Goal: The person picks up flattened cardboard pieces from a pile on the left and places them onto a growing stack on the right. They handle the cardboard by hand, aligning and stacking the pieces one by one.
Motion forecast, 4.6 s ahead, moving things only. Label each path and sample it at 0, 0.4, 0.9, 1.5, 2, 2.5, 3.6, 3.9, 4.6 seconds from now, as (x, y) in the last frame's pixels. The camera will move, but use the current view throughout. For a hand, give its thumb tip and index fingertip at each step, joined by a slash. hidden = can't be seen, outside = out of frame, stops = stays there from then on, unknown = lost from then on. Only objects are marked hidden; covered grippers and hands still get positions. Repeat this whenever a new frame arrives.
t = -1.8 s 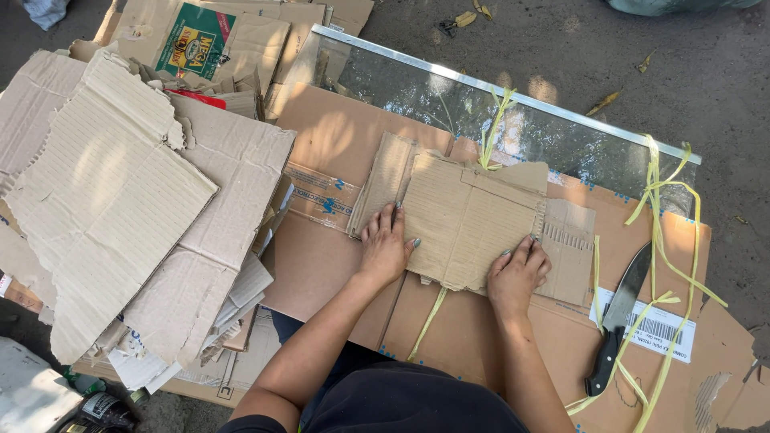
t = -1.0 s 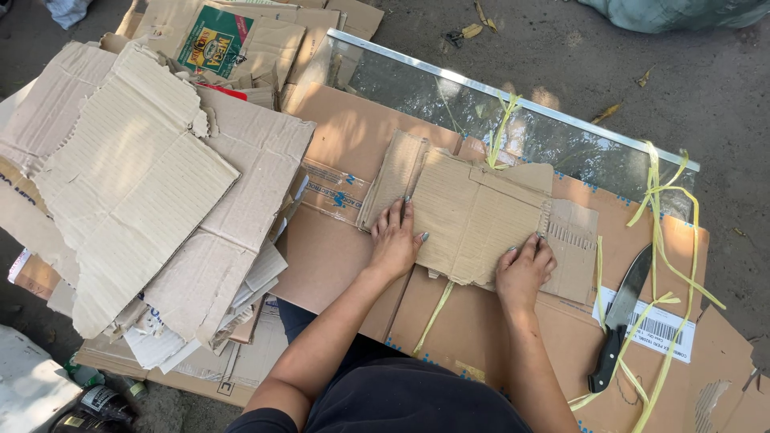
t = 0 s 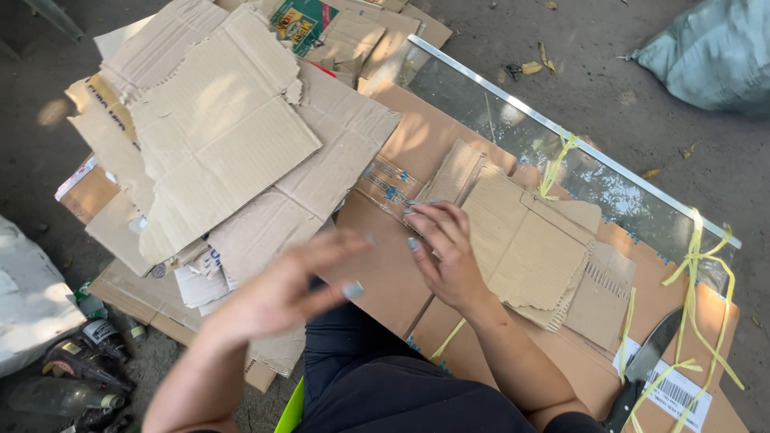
torn ribbed tan cardboard piece: (220, 132) (220, 132) (227, 129) (243, 138) (252, 151) (255, 154) (257, 150) (283, 142) (470, 143)
left hand: (353, 290)/(373, 246) (199, 70)/(181, 66) (205, 64)/(192, 81) (194, 68)/(183, 95) (197, 89)/(187, 97) (202, 96)/(189, 97) (181, 99)/(181, 95) (191, 103)/(193, 84) (398, 131)/(370, 68)
right hand: (413, 244)/(406, 216) (306, 249)/(300, 206) (286, 247)/(283, 202) (286, 243)/(289, 198) (293, 242)/(309, 199) (290, 240)/(307, 195) (311, 241)/(330, 188) (356, 231)/(374, 179) (561, 227)/(569, 181)

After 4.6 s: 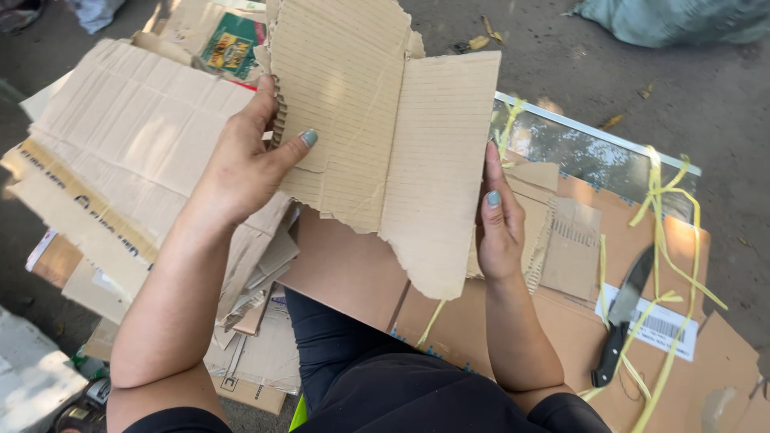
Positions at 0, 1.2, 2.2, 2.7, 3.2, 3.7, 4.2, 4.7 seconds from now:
torn ribbed tan cardboard piece: (379, 132) (490, 213) (486, 219) (490, 215) (485, 225) stops
long pale brown cardboard sheet: (150, 144) (150, 144) (150, 144) (150, 144) (150, 144) (150, 144) (209, 163) (178, 169)
left hand: (305, 137)/(266, 81) (444, 221)/(425, 190) (453, 228)/(427, 197) (453, 224)/(422, 189) (309, 328)/(324, 268) (69, 112)/(60, 104) (77, 85)/(64, 96) (49, 80)/(45, 100)
right hand: (488, 195)/(488, 147) (545, 264)/(565, 237) (539, 272)/(548, 243) (541, 274)/(551, 245) (413, 254)/(398, 219) (322, 258)/(301, 223) (295, 261)/(280, 221) (296, 261)/(282, 218)

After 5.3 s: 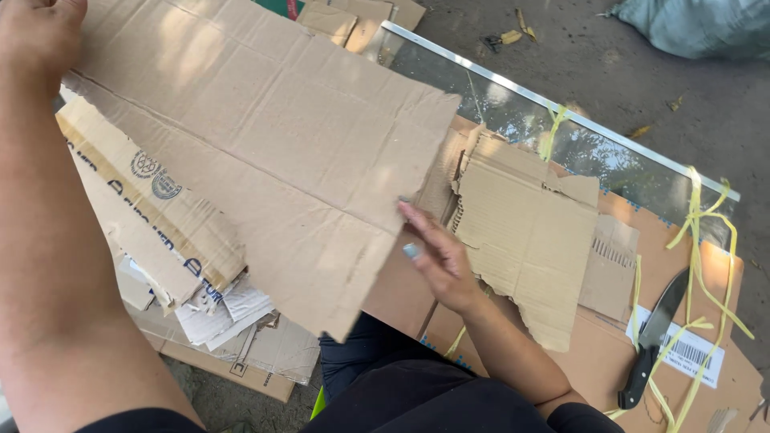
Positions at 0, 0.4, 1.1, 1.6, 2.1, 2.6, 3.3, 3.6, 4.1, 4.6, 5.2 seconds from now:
long pale brown cardboard sheet: (259, 126) (398, 141) (566, 220) (540, 228) (532, 225) (526, 224) (536, 225) (532, 226) (537, 230) stops
left hand: outside/(73, 3) (231, 31)/(185, 6) (479, 189)/(446, 141) (468, 191)/(437, 164) (448, 190)/(425, 165) (445, 201)/(421, 171) (491, 215)/(481, 187) (490, 217)/(480, 188) (490, 214)/(482, 181) (447, 299)/(454, 261) (231, 213)/(229, 171)
right hand: (408, 251)/(403, 205) (585, 247)/(591, 219) (713, 323)/(725, 293) (660, 302)/(679, 281) (647, 289)/(662, 271) (626, 287)/(642, 271) (565, 263)/(583, 239) (561, 261)/(580, 242) (561, 258)/(581, 238) (506, 253)/(510, 228) (383, 271)/(368, 238)

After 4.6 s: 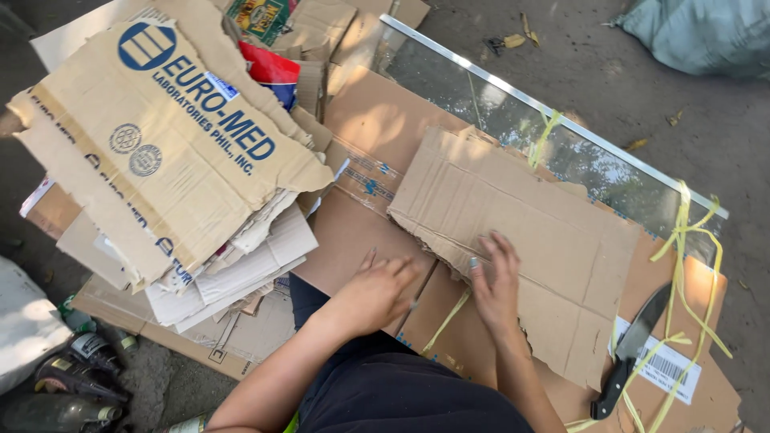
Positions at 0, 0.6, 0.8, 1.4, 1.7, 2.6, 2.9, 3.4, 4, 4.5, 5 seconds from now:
Euro-Med printed cardboard piece: (174, 132) (174, 132) (174, 132) (194, 131) (208, 135) (147, 129) (221, 110) (455, 108) (530, 199) (512, 204) (507, 202)
left hand: (408, 305)/(418, 267) (180, 208)/(180, 166) (110, 107)/(99, 90) (81, 58)/(64, 69) (74, 49)/(72, 69) unknown
right hand: (471, 262)/(477, 238) (339, 274)/(326, 240) (306, 270)/(289, 234) (270, 282)/(251, 238) (274, 282)/(258, 231) (287, 302)/(272, 244) (349, 291)/(338, 235) (549, 249)/(572, 218) (608, 279)/(646, 262) (573, 267)/(611, 253) (565, 263)/(598, 249)

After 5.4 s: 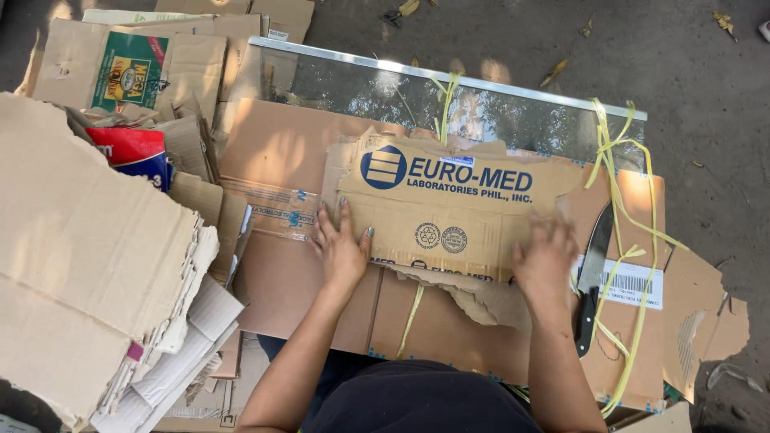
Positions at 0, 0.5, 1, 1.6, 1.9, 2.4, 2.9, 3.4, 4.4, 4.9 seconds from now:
Euro-Med printed cardboard piece: (445, 207) (440, 226) (440, 226) (440, 226) (440, 226) (440, 226) (440, 226) (440, 226) hidden hidden
folded plain tan cardboard box: (84, 247) (84, 247) (84, 247) (84, 247) (95, 260) (31, 298) (46, 297) (230, 203) (435, 211) (431, 211)
left hand: (370, 233)/(345, 202) (346, 282)/(322, 246) outside/(132, 373) outside outside outside outside (102, 168)/(70, 141) (365, 212)/(345, 187) (375, 215)/(355, 191)
right hand: (511, 244)/(525, 213) (366, 284)/(347, 245) (290, 332)/(254, 300) (234, 383)/(182, 346) (232, 383)/(177, 348) (234, 386)/(185, 349) (252, 366)/(226, 310) (417, 269)/(434, 215) (535, 230)/(568, 202) (523, 234)/(554, 207)

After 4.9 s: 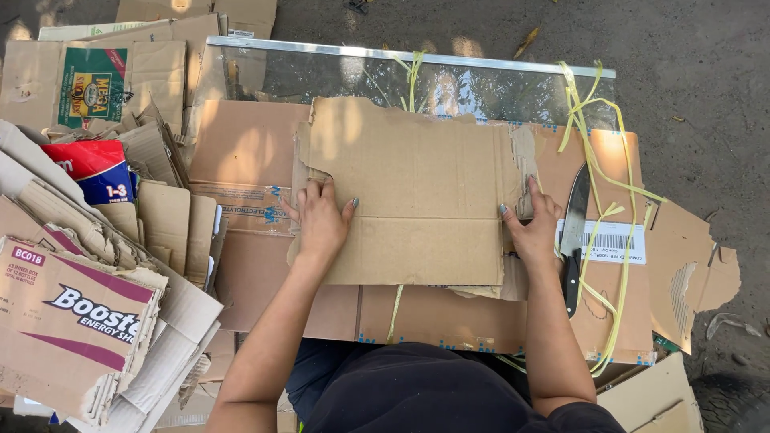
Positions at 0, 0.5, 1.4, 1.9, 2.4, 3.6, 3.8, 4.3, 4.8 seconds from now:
Booster printed cardboard piece: (75, 325) (75, 325) (75, 325) (75, 325) (75, 325) (98, 334) (74, 342) (96, 336) (205, 265)
left hand: (353, 204)/(330, 182) (355, 205)/(340, 178) (354, 204)/(349, 183) (324, 255)/(319, 228) (168, 368)/(160, 330) (14, 303)/outside (15, 304)/outside (16, 307)/outside (103, 297)/(72, 271)
right hand: (502, 210)/(530, 180) (501, 210)/(514, 182) (502, 213)/(501, 186) (426, 246)/(405, 219) (260, 334)/(223, 323) (196, 390)/(135, 365) (194, 389)/(137, 361) (209, 369)/(165, 317) (321, 277)/(309, 233)

